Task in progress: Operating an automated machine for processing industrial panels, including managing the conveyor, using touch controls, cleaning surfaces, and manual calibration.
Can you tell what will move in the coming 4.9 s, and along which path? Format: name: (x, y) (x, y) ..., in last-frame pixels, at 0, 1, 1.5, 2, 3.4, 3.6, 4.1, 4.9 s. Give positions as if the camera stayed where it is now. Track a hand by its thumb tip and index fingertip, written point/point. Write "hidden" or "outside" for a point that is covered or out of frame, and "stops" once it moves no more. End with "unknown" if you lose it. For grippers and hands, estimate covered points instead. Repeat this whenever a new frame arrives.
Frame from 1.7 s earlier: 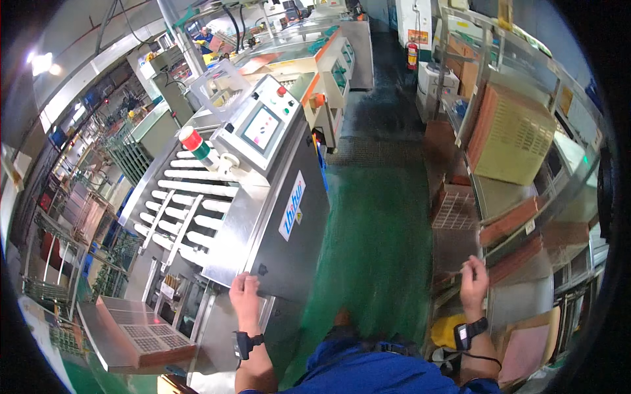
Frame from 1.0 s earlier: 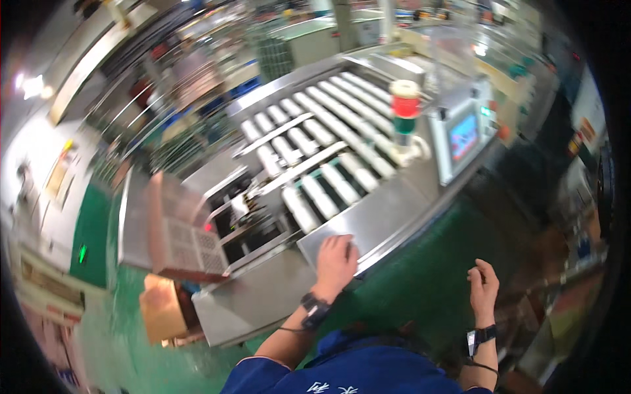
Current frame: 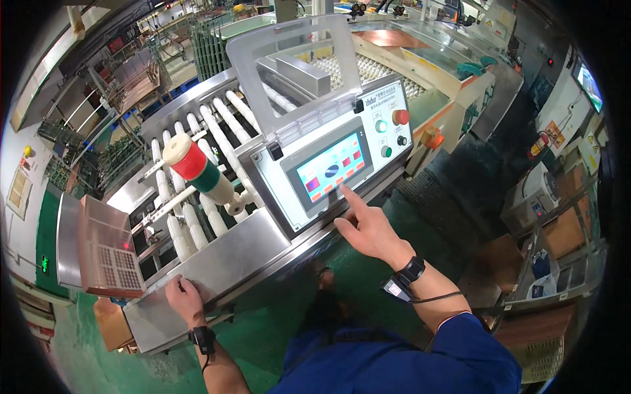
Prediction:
right hand: (340, 223)/(345, 188) (334, 204)/(333, 171) (341, 222)/(337, 195) (345, 234)/(341, 214) (340, 241)/(335, 222) (341, 241)/(336, 222) (344, 244)/(340, 226) (345, 245)/(342, 229)

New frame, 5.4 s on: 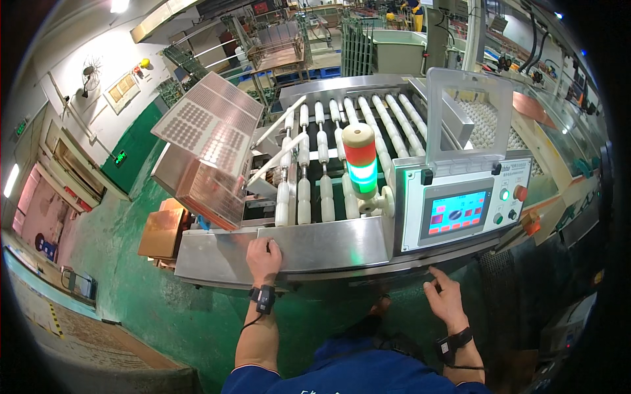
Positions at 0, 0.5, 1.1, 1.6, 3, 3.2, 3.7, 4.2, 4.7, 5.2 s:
patterned copper circuit panel: (210, 123) (256, 159) (231, 127) (306, 128) (483, 146) stops
left hand: (272, 242)/(271, 239) (260, 214)/(243, 197) (226, 173)/(227, 165) (337, 190)/(334, 172) (334, 261)/(336, 251) (333, 258)/(335, 251) stops
right hand: (428, 284)/(431, 270) (437, 289)/(443, 275) (404, 298)/(413, 289) (406, 303)/(415, 296) (408, 284)/(415, 273) (415, 274)/(425, 259) (417, 263)/(431, 242) (421, 258)/(437, 236) stops

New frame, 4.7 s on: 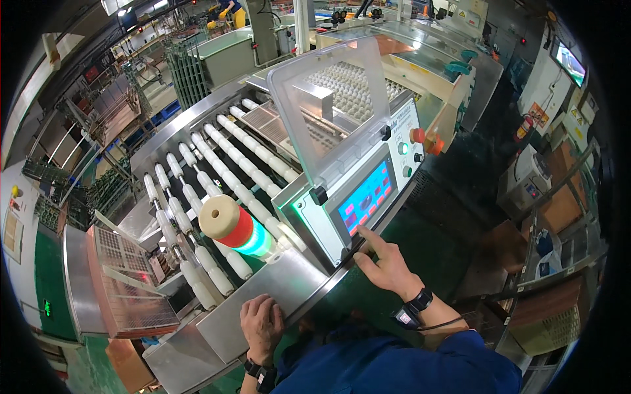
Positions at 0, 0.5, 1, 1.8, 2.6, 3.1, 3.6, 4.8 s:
patterned copper circuit panel: (291, 130) (291, 130) (291, 130) (291, 130) (291, 130) (291, 130) (363, 97) (399, 66)
left hand: (276, 306)/(273, 301) (276, 306)/(273, 301) (276, 307)/(274, 302) (276, 309)/(273, 304) (462, 188)/(462, 185) (454, 117)/(454, 117) (397, 115)/(388, 120) (424, 83)/(420, 82)
right hand: (359, 257)/(360, 227) (359, 259)/(360, 229) (358, 260)/(359, 229) (365, 252)/(367, 223) (484, 188)/(482, 175) (490, 154)/(488, 146) (468, 120)/(463, 113) (460, 94)/(445, 88)

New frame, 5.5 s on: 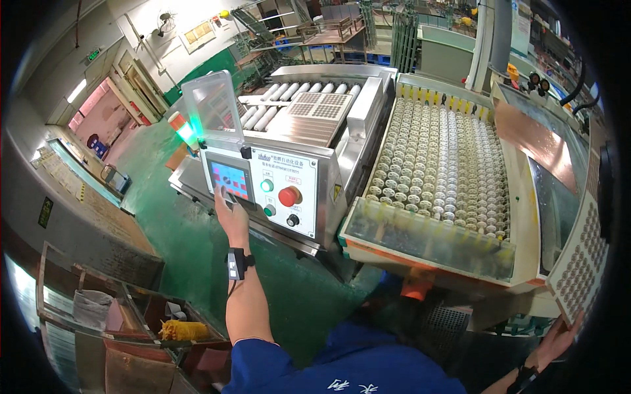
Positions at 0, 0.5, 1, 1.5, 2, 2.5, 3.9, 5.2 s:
patterned copper circuit panel: (582, 241) hidden hidden hidden hidden hidden hidden (568, 294)
plain copper sheet: (535, 143) (535, 143) (535, 143) (535, 145) (540, 147) (540, 145) (469, 166) (502, 171)
left hand: (233, 204)/(217, 187) (284, 208)/(270, 186) (478, 139)/(479, 140) (489, 132)/(487, 133) (497, 147)/(496, 139) (498, 144)/(498, 143) (410, 177)/(407, 176) (496, 204)/(493, 209)

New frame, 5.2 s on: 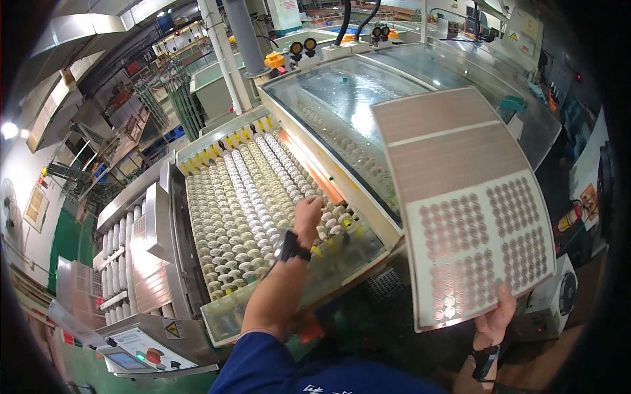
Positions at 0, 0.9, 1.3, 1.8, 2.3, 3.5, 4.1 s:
patterned copper circuit panel: (465, 202) (276, 202) (288, 192) (290, 189) (305, 177) stops
left hand: (327, 198)/(329, 203) (236, 229)/(238, 230) (248, 219)/(247, 225) (274, 221)/(263, 218) (300, 238)/(290, 227) (142, 363)/(125, 358) (143, 362)/(127, 356)
right hand: (506, 288)/(504, 263) (363, 279)/(351, 277) (407, 296)/(398, 293) (405, 301)/(397, 299) (403, 299)/(395, 298) (313, 363)/(310, 362) (298, 368)/(297, 364)

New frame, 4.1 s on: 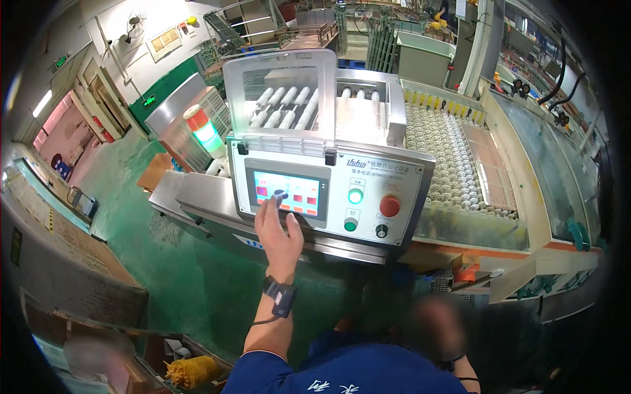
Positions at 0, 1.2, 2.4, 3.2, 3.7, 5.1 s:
patterned copper circuit panel: (354, 132) (354, 132) (473, 150) (528, 162) stops
left hand: (290, 217)/(276, 197) (467, 234)/(465, 223) (460, 190)/(445, 169) (449, 227)/(447, 214) (448, 231)/(444, 220) (444, 232)/(443, 225)
right hand: (429, 305)/(424, 303) (478, 327)/(473, 324) (484, 321)/(478, 320) (479, 324)/(473, 322) (475, 317)/(469, 315) (469, 312)/(463, 311)

